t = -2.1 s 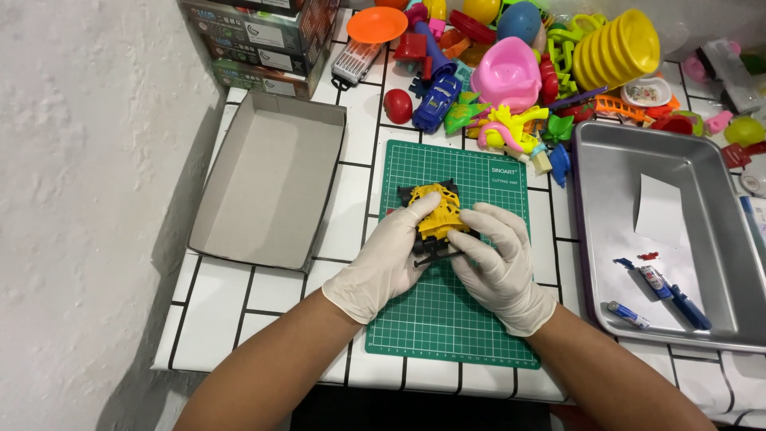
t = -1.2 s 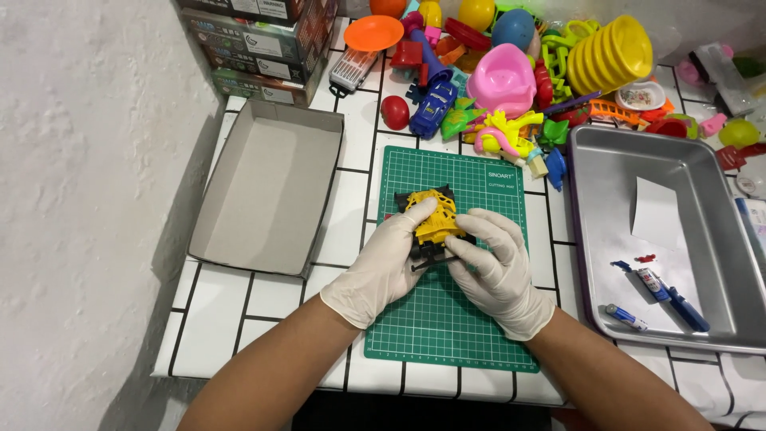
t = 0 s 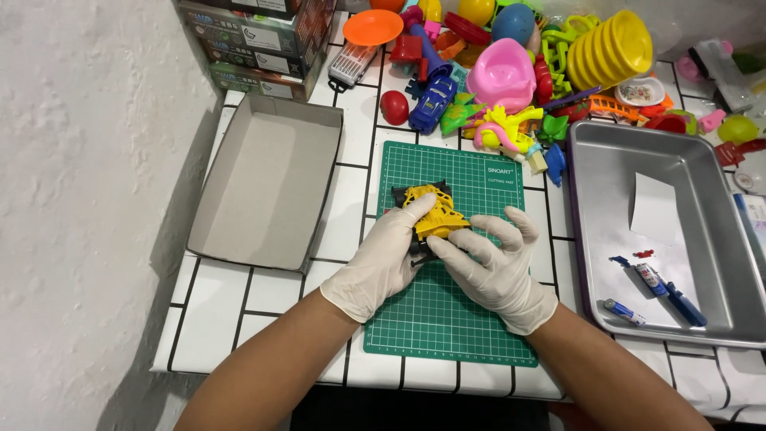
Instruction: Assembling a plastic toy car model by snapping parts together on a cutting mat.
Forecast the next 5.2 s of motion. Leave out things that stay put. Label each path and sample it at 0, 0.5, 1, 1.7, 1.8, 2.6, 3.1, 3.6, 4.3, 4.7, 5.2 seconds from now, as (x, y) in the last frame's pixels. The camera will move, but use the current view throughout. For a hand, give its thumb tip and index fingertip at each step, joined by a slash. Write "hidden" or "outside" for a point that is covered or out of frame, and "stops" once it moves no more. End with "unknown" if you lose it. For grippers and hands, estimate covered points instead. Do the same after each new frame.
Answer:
yellow toy car: (432, 215) (428, 211) (438, 200) (442, 201) (441, 201) (381, 157) (379, 159) (404, 170) (434, 210) (447, 222) (448, 225)
small red roller: hidden hidden hidden hidden hidden (394, 230) hidden hidden (494, 178) stops
left hand: (434, 188)/(426, 199) (434, 185)/(425, 191) (452, 197)/(437, 164) (462, 208)/(449, 170) (463, 208)/(450, 169) (407, 165)/(380, 130) (402, 167)/(370, 131) (428, 174)/(406, 135) (453, 218)/(442, 185) (457, 231)/(454, 202) (458, 234)/(456, 200)
right hand: (447, 237)/(431, 242) (460, 245)/(438, 241) (465, 259)/(471, 193) (449, 252)/(469, 192) (446, 253)/(468, 193) (411, 242)/(404, 233) (404, 228)/(384, 223) (413, 218)/(410, 204) (499, 182)/(495, 162) (500, 185)/(507, 167) (499, 182)/(503, 169)

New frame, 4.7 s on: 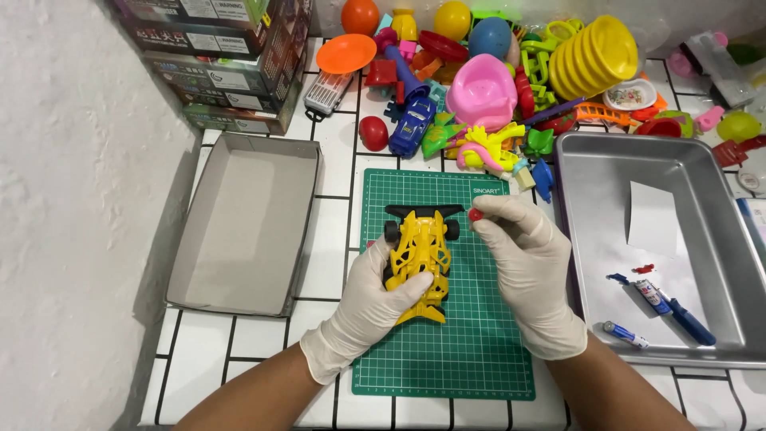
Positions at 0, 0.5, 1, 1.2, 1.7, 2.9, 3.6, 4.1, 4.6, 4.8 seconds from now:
yellow toy car: (423, 262) (423, 266) (422, 268) (417, 262) (406, 254) (342, 210) (356, 216) (418, 266) (425, 270) (425, 271)
small red roller: (475, 215) (470, 217) (468, 217) (460, 208) (446, 198) (353, 142) (372, 148) (458, 211) (461, 221) (462, 223)
left hand: (431, 274)/(430, 238) (432, 278)/(433, 236) (438, 283)/(439, 245) (431, 274)/(432, 240) (422, 262)/(421, 232) (354, 207)/(347, 185) (367, 223)/(358, 198) (441, 281)/(430, 240) (446, 291)/(432, 236) (445, 293)/(430, 237)
right hand: (475, 221)/(480, 202) (472, 219)/(474, 207) (469, 221)/(476, 202) (465, 224)/(474, 211) (473, 222)/(465, 210) (390, 279)/(390, 275) (430, 228)/(430, 226) (476, 219)/(480, 215) (470, 220)/(474, 217) (467, 219)/(470, 218)

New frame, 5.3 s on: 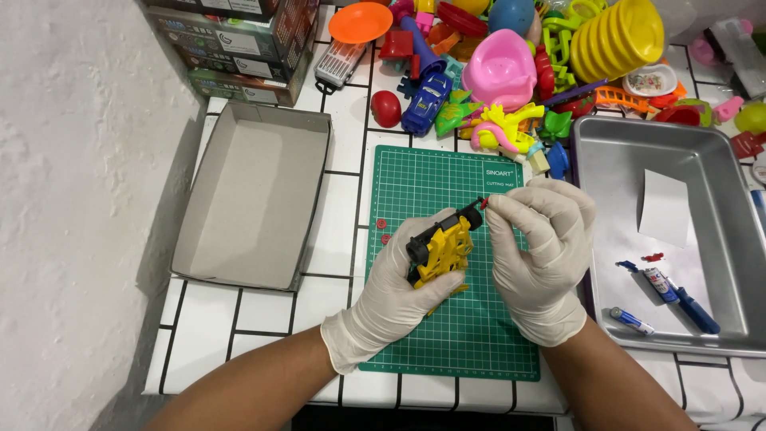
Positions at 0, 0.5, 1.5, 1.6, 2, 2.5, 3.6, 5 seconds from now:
yellow toy car: (444, 251) (444, 254) (441, 250) (437, 246) (442, 251) (443, 251) (331, 178) (434, 287)
small red roller: (483, 205) (487, 207) (485, 203) (477, 197) (485, 205) (488, 206) (324, 96) (498, 266)
small red roller: (385, 239) (385, 239) (385, 239) (385, 239) (385, 239) (385, 239) (385, 239) (472, 200)
left hand: (458, 273)/(448, 220) (461, 275)/(450, 220) (459, 269)/(448, 212) (455, 264)/(442, 207) (459, 271)/(449, 217) (459, 269)/(450, 213) (335, 159)/(334, 151) (452, 298)/(463, 277)
right hand: (487, 195)/(493, 197) (489, 205)/(500, 203) (500, 210)/(498, 200) (497, 204)/(502, 196) (489, 202)/(497, 203) (492, 200)/(493, 208) (438, 222)/(431, 219) (468, 210)/(469, 184)

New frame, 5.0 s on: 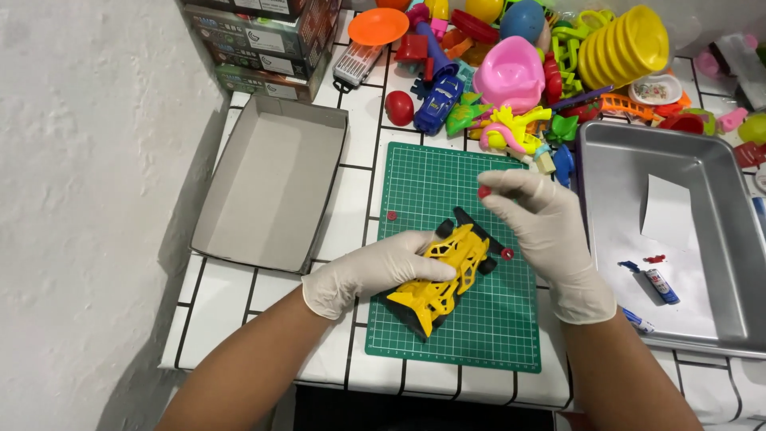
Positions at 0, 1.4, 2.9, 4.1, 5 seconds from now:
yellow toy car: (444, 273) (441, 279) (381, 184) (391, 189) (392, 189)
small red roller: (506, 254) (498, 262) (403, 116) (414, 125) (416, 126)
small red roller: (483, 192) (462, 221) (335, 131) (345, 136) (347, 136)
left hand: (462, 282)/(472, 265) (461, 288)/(457, 274) (391, 162)/(390, 156) (408, 172)/(406, 164) (409, 172)/(407, 166)
right hand: (479, 202)/(481, 177) (461, 226)/(455, 209) (396, 259)/(397, 257) (438, 241)/(439, 238) (449, 248)/(443, 240)

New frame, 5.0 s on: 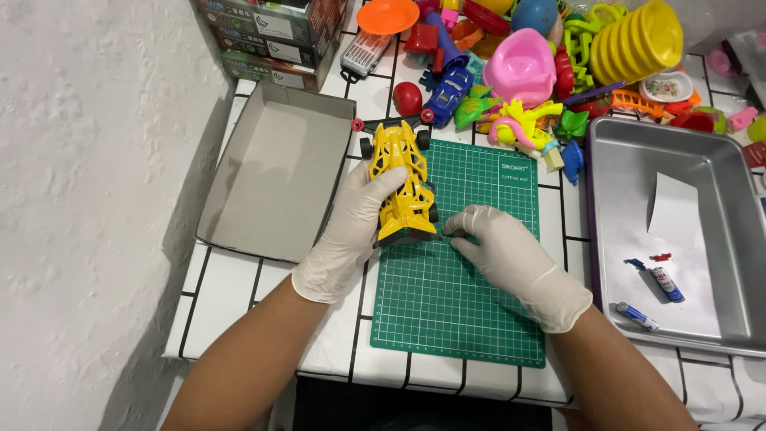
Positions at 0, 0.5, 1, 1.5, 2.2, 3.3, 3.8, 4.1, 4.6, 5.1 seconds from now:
yellow toy car: (401, 181) (402, 182) (422, 198) (461, 241) (463, 255) (456, 250) (453, 248) (453, 248) (453, 247) (386, 174)
small red roller: (427, 116) (428, 118) (458, 143) (500, 184) (508, 191) (502, 189) (497, 185) (497, 186) (501, 186) (391, 97)
small red roller: (357, 125) (359, 125) (389, 139) (439, 190) (457, 218) (458, 226) (455, 223) (454, 223) (457, 225) (322, 153)
left hand: (419, 163)/(416, 157) (419, 167)/(414, 161) (437, 193)/(435, 177) (478, 244)/(477, 204) (482, 255)/(483, 200) (487, 253)/(474, 185) (483, 252)/(472, 194) (483, 252)/(472, 194) (485, 251)/(472, 193) (412, 176)/(387, 129)
right hand: (455, 241)/(449, 234) (448, 238)/(447, 234) (477, 194)/(477, 187) (480, 201)/(487, 196) (462, 219)/(467, 213) (457, 223)/(466, 219) (457, 233)/(466, 219) (462, 227)/(467, 220) (463, 227)/(467, 221) (486, 191)/(473, 175)

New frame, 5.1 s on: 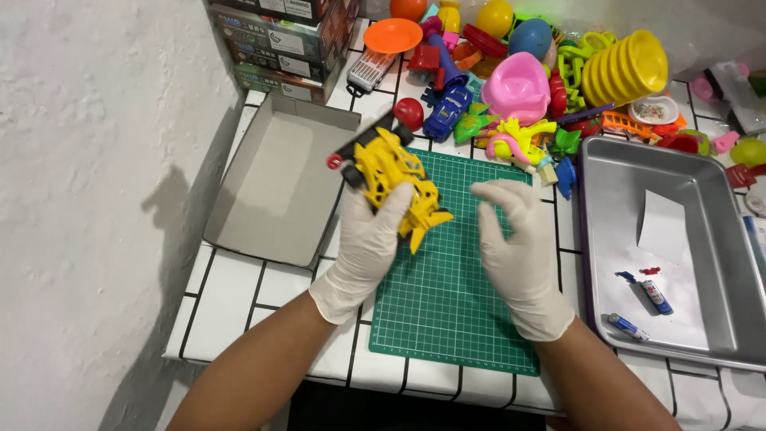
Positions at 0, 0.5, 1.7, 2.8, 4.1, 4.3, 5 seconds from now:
yellow toy car: (393, 182) (373, 174) (382, 179) (377, 176) (356, 169) stops
small red roller: (400, 110) (368, 100) (377, 116) (369, 111) (338, 104) stops
small red roller: (334, 160) (305, 148) (323, 151) (315, 150) (291, 150) stops
small red roller: hidden hidden (452, 214) (438, 207) (426, 189) stops
left hand: (418, 184)/(395, 140) (391, 160)/(376, 147) (391, 157)/(380, 153) (383, 159)/(373, 154) (356, 148)/(344, 146) (356, 149)/(345, 147) (363, 149)/(351, 144)
right hand: (486, 201)/(474, 186) (407, 234)/(408, 229) (453, 219)/(450, 200) (455, 217)/(461, 214) (407, 263)/(399, 257) (404, 264)/(398, 258) (399, 250)/(402, 247)

